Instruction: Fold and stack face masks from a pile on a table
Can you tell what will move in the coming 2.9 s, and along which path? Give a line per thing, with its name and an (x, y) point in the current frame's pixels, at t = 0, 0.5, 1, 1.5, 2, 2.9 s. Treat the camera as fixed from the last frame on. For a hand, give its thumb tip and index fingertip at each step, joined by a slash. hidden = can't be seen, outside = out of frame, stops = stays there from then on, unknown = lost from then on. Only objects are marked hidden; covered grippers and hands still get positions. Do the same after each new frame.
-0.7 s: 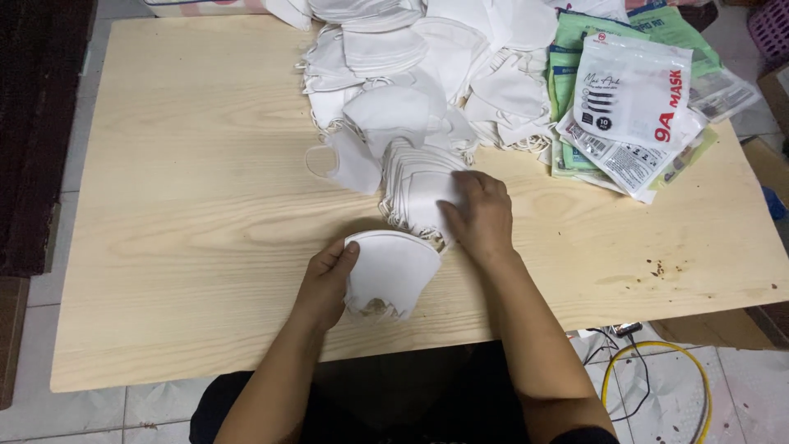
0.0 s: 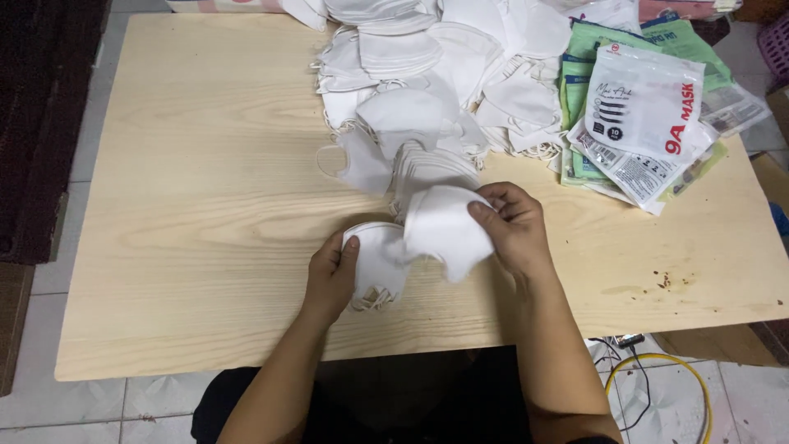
small stack of white masks: (376, 261) (384, 267) (376, 266) (394, 269) stops
white folded face mask: (446, 229) (396, 260) (379, 261) hidden hidden hidden
white folded face mask: hidden (445, 192) (422, 237) (400, 268) stops
left hand: (351, 236)/(361, 226) (347, 235)/(366, 231) (355, 241)/(365, 231) (362, 237)/(375, 232) (369, 252)/(364, 215) (371, 257)/(386, 250)
right hand: (474, 208)/(480, 197) (411, 235)/(413, 226) (444, 214)/(446, 205) (408, 241)/(408, 236) (436, 209)/(442, 198) (453, 207)/(469, 180)

